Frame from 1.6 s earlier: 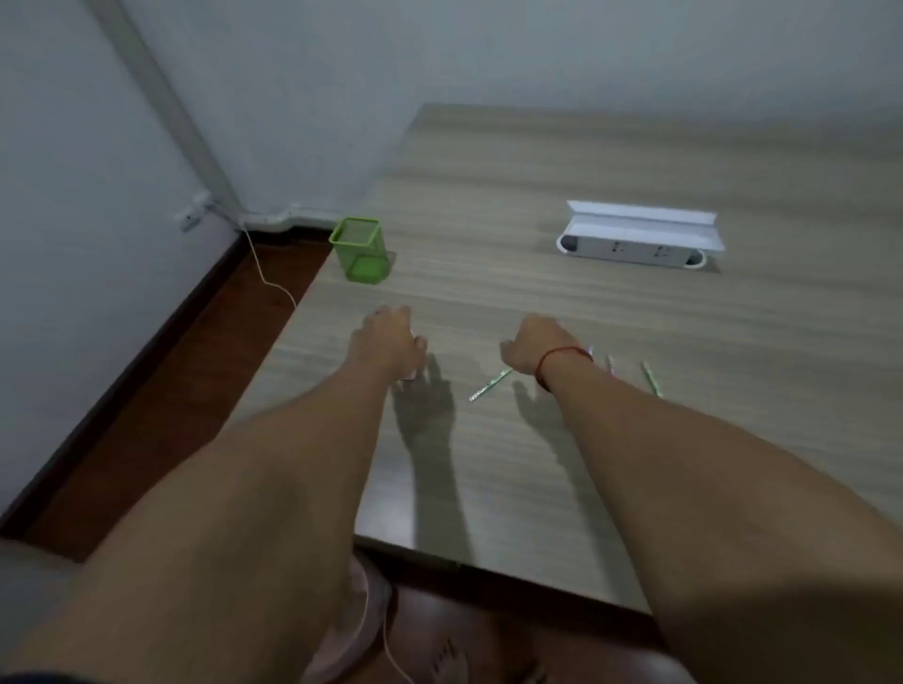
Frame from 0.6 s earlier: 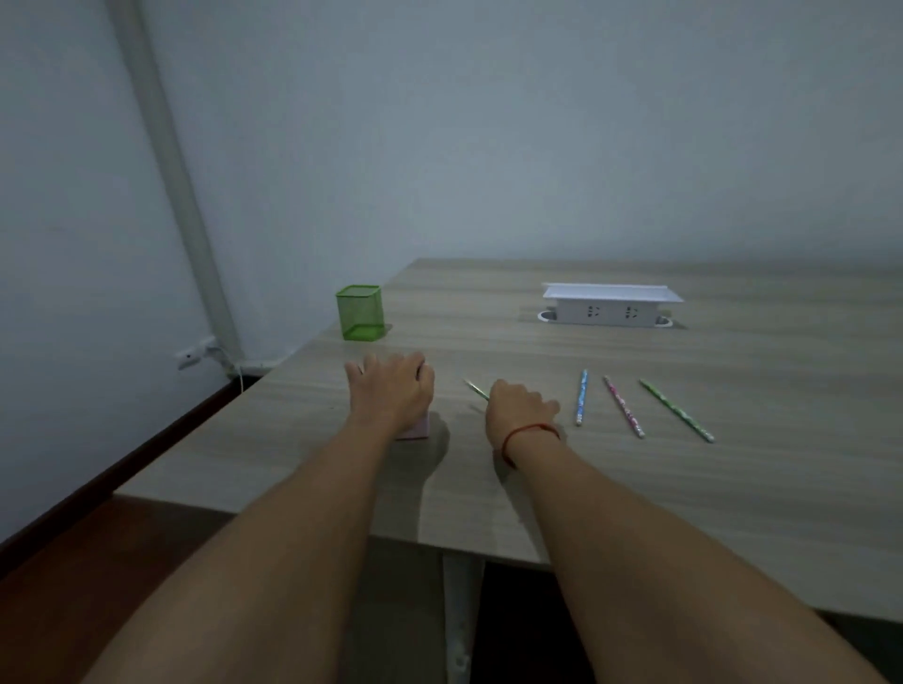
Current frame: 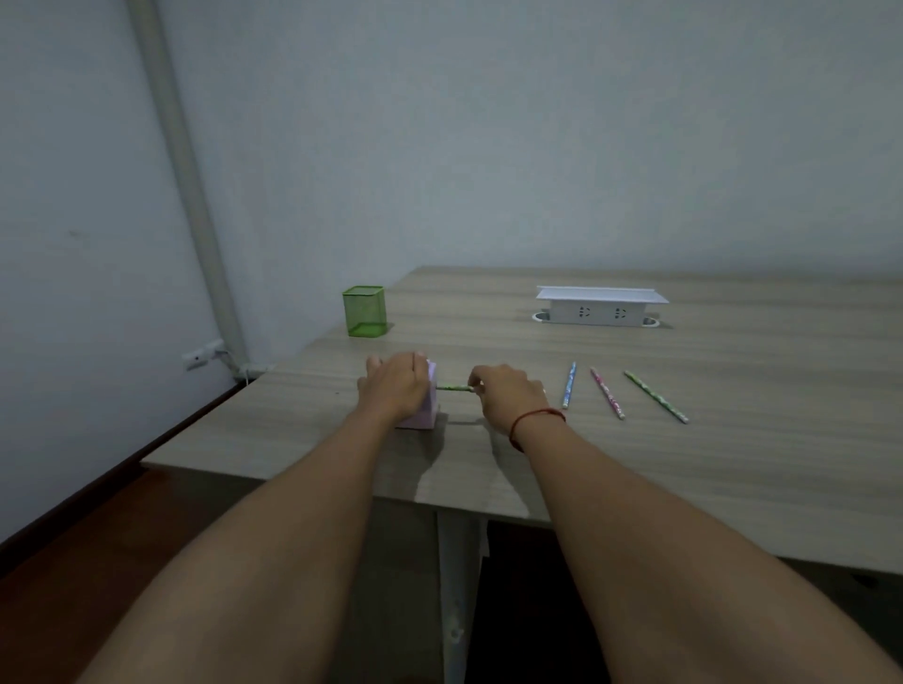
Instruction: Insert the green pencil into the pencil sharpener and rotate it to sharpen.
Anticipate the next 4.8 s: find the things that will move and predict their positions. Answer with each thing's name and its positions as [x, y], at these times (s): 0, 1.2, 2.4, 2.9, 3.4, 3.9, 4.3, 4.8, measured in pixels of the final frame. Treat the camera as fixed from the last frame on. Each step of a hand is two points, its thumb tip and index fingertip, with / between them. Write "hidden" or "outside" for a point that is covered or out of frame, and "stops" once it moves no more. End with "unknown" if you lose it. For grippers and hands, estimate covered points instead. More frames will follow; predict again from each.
green patterned pencil: [463, 388] [446, 379] [479, 373] stops
lilac hand-crank pencil sharpener: [425, 398] [424, 394] [399, 399] [402, 396] [401, 395] [397, 398] [399, 395] [398, 390]
left hand: [410, 351]/[422, 375] [388, 367]/[403, 380] [379, 420]/[381, 429] [379, 417]/[379, 422] [362, 379]/[371, 378] [372, 391]/[380, 385] [382, 417]/[382, 422] [367, 357]/[377, 356]
right hand: [483, 381]/[473, 383] [470, 381]/[454, 390] [400, 417]/[399, 366] [399, 428]/[400, 368] [408, 415]/[403, 363] [403, 420]/[404, 367] [405, 423]/[401, 366] [403, 415]/[402, 363]

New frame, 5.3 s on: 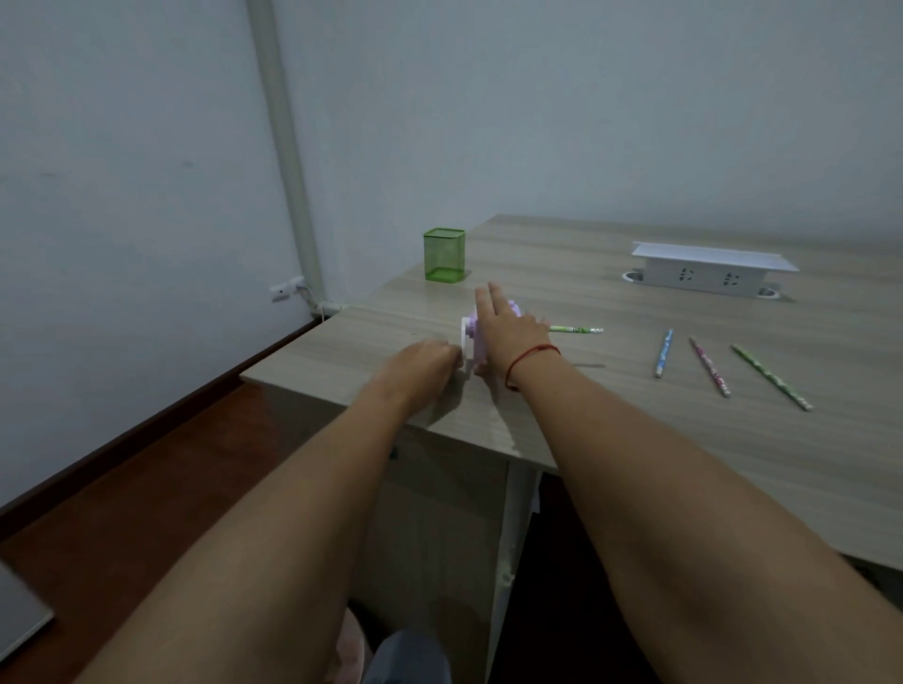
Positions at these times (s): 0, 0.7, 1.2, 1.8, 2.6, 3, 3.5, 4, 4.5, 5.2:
left hand: [457, 367]/[457, 363] [457, 352]/[456, 356] [456, 314]/[451, 321] [460, 299]/[461, 294] [458, 338]/[453, 336] [454, 295]/[460, 295] [456, 310]/[461, 306] [459, 349]/[459, 349] [459, 320]/[448, 323] [456, 301]/[456, 301]

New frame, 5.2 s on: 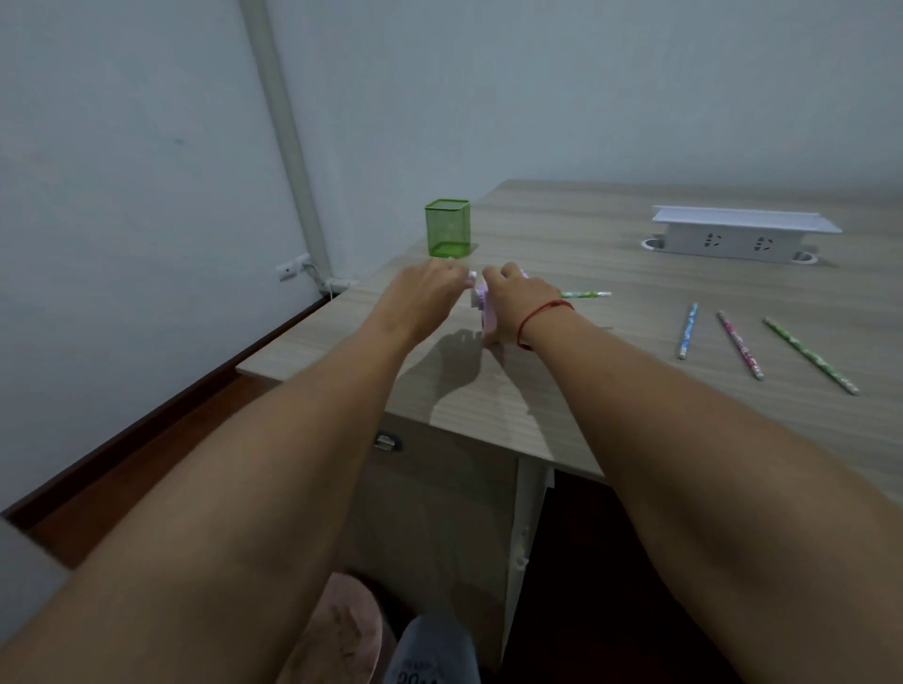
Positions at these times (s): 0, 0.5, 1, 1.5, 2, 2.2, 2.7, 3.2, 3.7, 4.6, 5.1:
left hand: [460, 282]/[460, 282] [467, 335]/[465, 333] [451, 291]/[452, 291] [458, 277]/[462, 277] [467, 331]/[466, 330] [467, 326]/[465, 327] [456, 258]/[462, 257] [461, 317]/[461, 312] [444, 289]/[446, 290] [465, 328]/[463, 327] [463, 319]/[456, 318]
right hand: [482, 336]/[489, 280] [481, 335]/[482, 272] [484, 343]/[484, 277] [482, 334]/[483, 276] [478, 339]/[480, 278] [486, 333]/[481, 271] [485, 331]/[488, 272] [478, 325]/[481, 278] [484, 334]/[482, 275] [482, 313]/[485, 273] [506, 330]/[483, 249]

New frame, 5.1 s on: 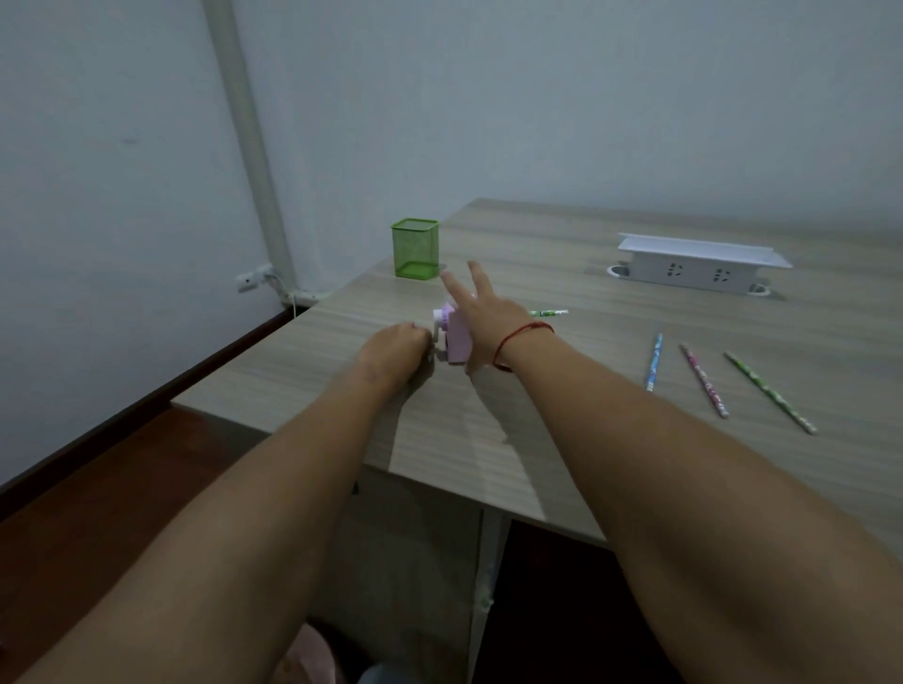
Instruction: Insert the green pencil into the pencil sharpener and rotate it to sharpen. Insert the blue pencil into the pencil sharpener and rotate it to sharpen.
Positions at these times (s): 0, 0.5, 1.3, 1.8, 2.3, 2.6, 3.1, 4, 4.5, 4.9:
green patterned pencil: [540, 313] [530, 319] [510, 329] [614, 327] [615, 339] [611, 366] [621, 394] stops
blue patterned pencil: [653, 362] [653, 362] [653, 362] [653, 362] [653, 362] [653, 362] [631, 351] [598, 349] [573, 348] [565, 343]
lilac hand-crank pencil sharpener: [457, 334] [465, 329] [483, 332] [494, 335] [522, 351] stops
left hand: [427, 348]/[420, 346] [451, 289]/[455, 284] [475, 294]/[483, 302] [485, 298]/[493, 304] [511, 311]/[520, 314] stops
right hand: [472, 362]/[449, 277] [505, 309]/[498, 307] [531, 304]/[526, 304] [633, 323]/[629, 315] [613, 344]/[612, 335] [610, 354]/[617, 350] [658, 351]/[652, 346] [645, 345]/[626, 347] [602, 341]/[592, 343] [594, 338]/[580, 339]

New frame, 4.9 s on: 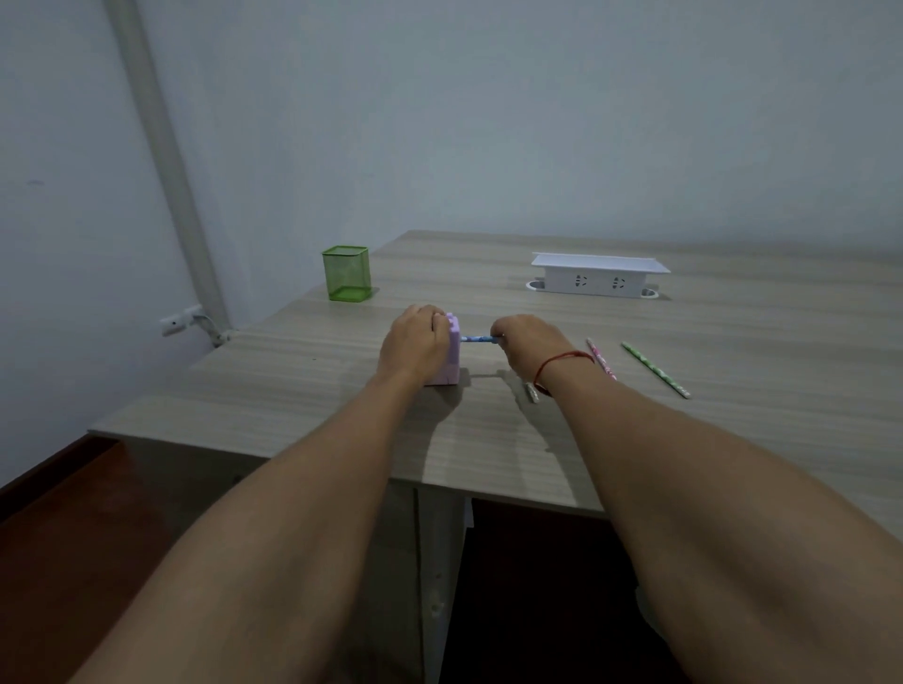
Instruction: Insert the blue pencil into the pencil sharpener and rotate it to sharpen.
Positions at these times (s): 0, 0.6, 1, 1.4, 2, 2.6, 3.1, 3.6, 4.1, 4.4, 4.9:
blue patterned pencil: [480, 338] [496, 328] stops
lilac hand-crank pencil sharpener: [450, 351] [425, 353] [421, 354] [423, 352] [417, 349] stops
left hand: [432, 313]/[440, 322] [390, 373]/[403, 379] [390, 368]/[399, 375] [395, 369]/[393, 367] [382, 311]/[394, 307] [393, 375]/[395, 377] [393, 367]/[392, 364] [384, 318]/[387, 316] [393, 365]/[395, 362] [394, 379]/[394, 383] [382, 340]/[385, 339]
right hand: [507, 334]/[496, 338] [443, 380]/[423, 304] [420, 368]/[423, 323] [419, 374]/[420, 326] [423, 362]/[422, 320] [419, 365]/[421, 322] [417, 373]/[415, 324] [419, 361]/[420, 317] [417, 363]/[420, 315] [417, 370]/[417, 316] [413, 368]/[411, 317]

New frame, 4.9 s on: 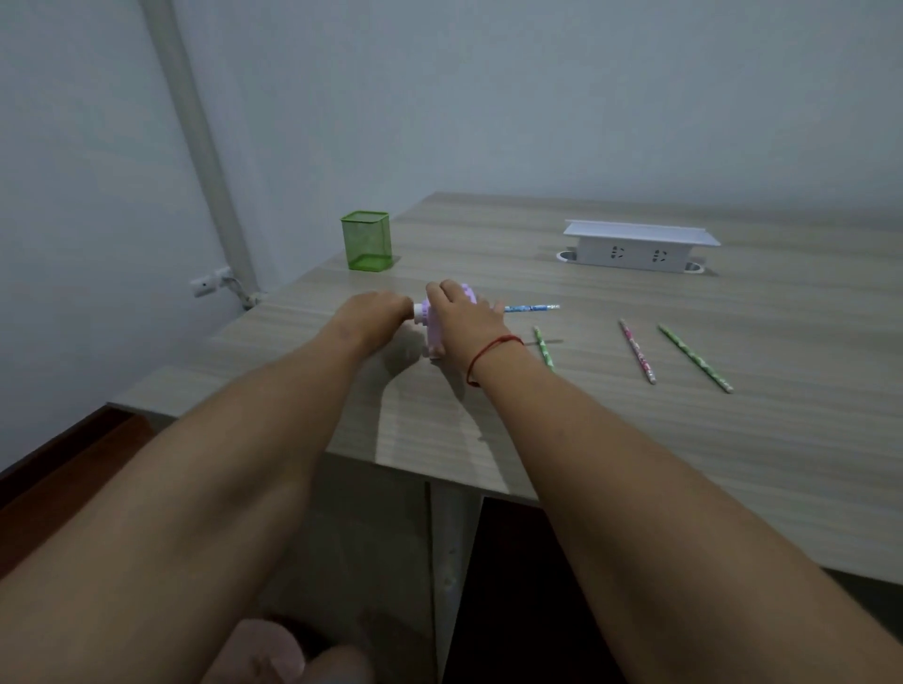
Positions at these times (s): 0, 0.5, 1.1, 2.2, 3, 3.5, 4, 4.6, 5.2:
left hand: [398, 318]/[402, 317] [399, 281]/[404, 276] [407, 353]/[407, 358] [406, 343]/[406, 337] [395, 292]/[402, 293] [399, 316]/[405, 308] [402, 339]/[406, 343] [390, 287]/[400, 291] [396, 316]/[402, 310]
right hand: [430, 349]/[430, 294] [435, 347]/[437, 295] [438, 325]/[437, 295] [434, 330]/[435, 291] [435, 338]/[434, 294] [433, 339]/[435, 289] [433, 334]/[434, 290] [432, 339]/[434, 287] [432, 322]/[434, 289]

